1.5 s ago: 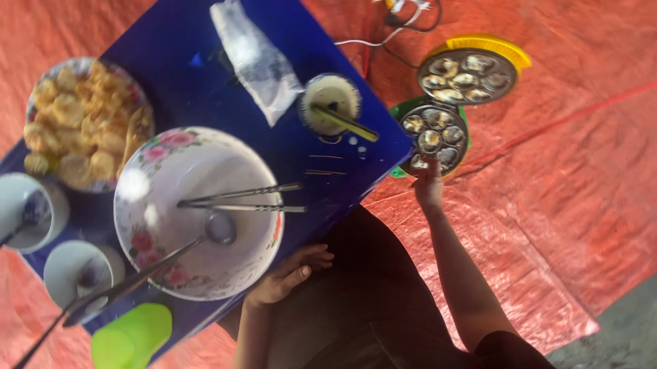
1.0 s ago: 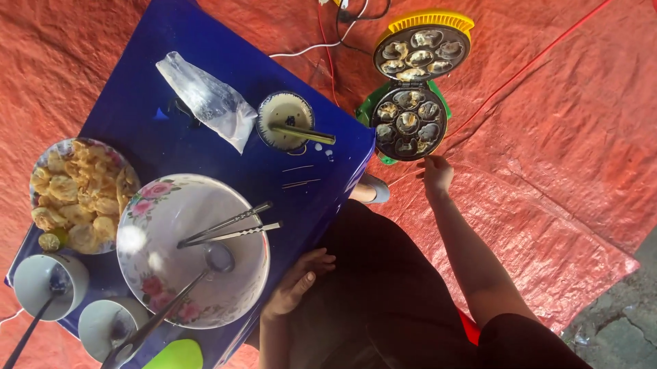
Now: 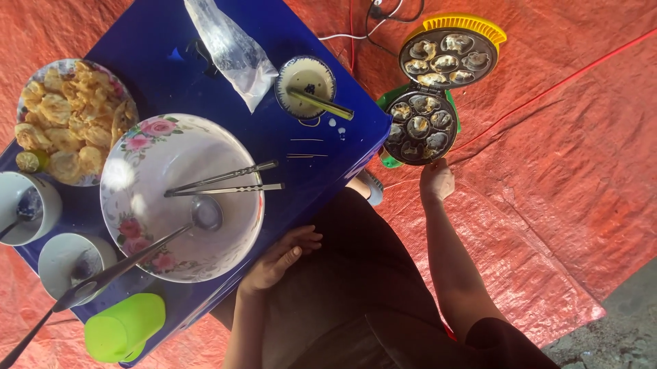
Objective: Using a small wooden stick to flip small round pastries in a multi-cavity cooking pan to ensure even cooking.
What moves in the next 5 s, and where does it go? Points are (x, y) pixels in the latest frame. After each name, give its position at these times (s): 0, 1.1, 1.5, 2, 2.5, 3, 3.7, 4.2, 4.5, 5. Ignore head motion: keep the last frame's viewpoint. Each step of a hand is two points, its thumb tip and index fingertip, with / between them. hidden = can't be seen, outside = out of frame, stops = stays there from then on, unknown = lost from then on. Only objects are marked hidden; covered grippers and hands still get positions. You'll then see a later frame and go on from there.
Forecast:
small wooden stick: (432, 162) (432, 153) stops
right hand: (434, 165)/(432, 166) (433, 156)/(432, 157) (434, 157)/(434, 157) (432, 157)/(430, 154) (432, 158)/(431, 160) (432, 159)/(431, 159) (435, 156)/(434, 156) stops

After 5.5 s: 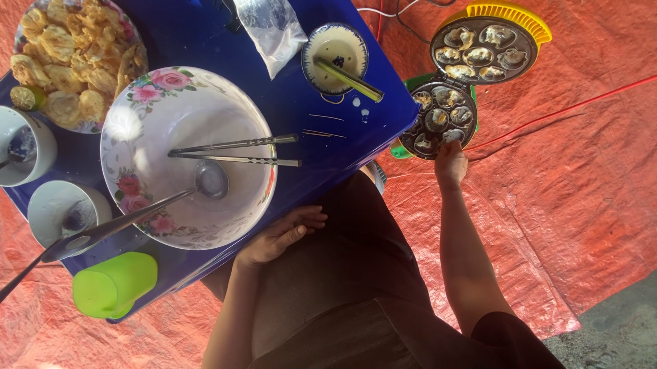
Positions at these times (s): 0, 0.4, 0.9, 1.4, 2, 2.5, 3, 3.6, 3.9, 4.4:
small wooden stick: (445, 142) (446, 141) (446, 139) (457, 143) (459, 143) (458, 145) (457, 146) (454, 144) (445, 143) (439, 145)
right hand: (444, 147)/(445, 147) (447, 147)/(446, 145) (444, 146)/(443, 147) (455, 149)/(453, 149) (457, 149)/(454, 152) (456, 151)/(453, 150) (457, 149)/(454, 150) (454, 147)/(454, 145) (442, 149)/(441, 148) (434, 149)/(434, 146)

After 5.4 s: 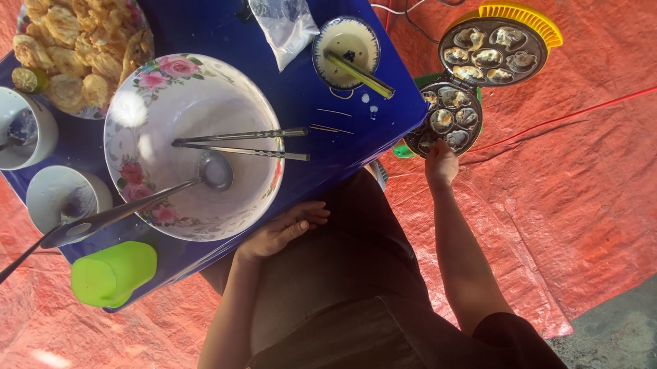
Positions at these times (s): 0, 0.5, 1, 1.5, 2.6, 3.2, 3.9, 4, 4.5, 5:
small wooden stick: (434, 145) (437, 144) (435, 140) (432, 142) (442, 139) (447, 137) (444, 139) (443, 139) (437, 144) (439, 145)
right hand: (433, 149)/(432, 149) (436, 145)/(434, 144) (434, 143)/(431, 144) (431, 147)/(427, 148) (441, 144)/(438, 145) (445, 142)/(442, 143) (442, 144)/(440, 145) stops

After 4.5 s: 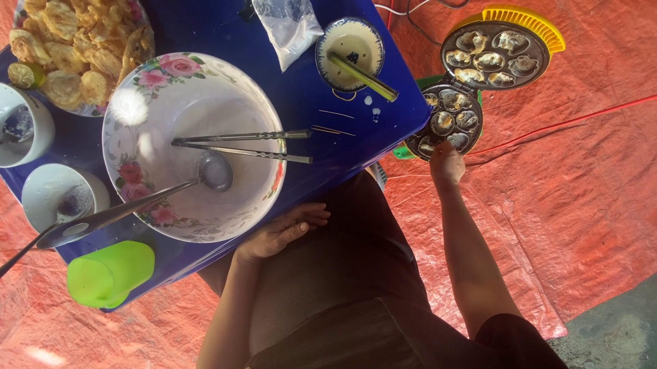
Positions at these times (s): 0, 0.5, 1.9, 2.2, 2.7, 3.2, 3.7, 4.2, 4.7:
small wooden stick: (437, 147) (439, 148) (433, 146) (434, 144) (428, 144) (436, 135) (449, 124) (495, 4) outside
small pale pastry piece: (427, 147) (427, 147) (427, 147) (427, 147) (424, 146) (430, 132) (438, 124) (459, 3) (74, 17)
left hand: (306, 226)/(325, 205) (306, 226)/(325, 205) (305, 229)/(324, 207) (304, 229)/(322, 206) (305, 228)/(323, 206) (305, 227)/(323, 205) (299, 229)/(319, 206) (303, 240)/(322, 221) (300, 233)/(320, 213)
right hand: (437, 150)/(434, 150) (440, 150)/(438, 148) (428, 151)/(434, 150) (431, 148)/(434, 149) (426, 144)/(430, 142) (435, 135)/(437, 134) (452, 124)/(451, 122) (495, 7)/(493, 4) outside/(111, 8)

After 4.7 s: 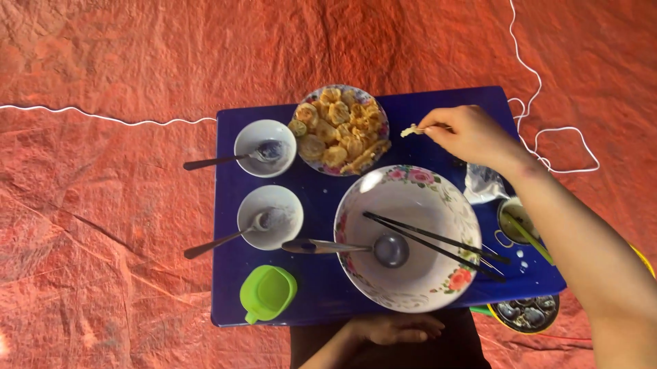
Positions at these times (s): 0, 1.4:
small wooden stick: (424, 128) (391, 127)
small pale pastry piece: (410, 130) (381, 125)
right hand: (431, 128)/(418, 132) (397, 128)/(387, 114)

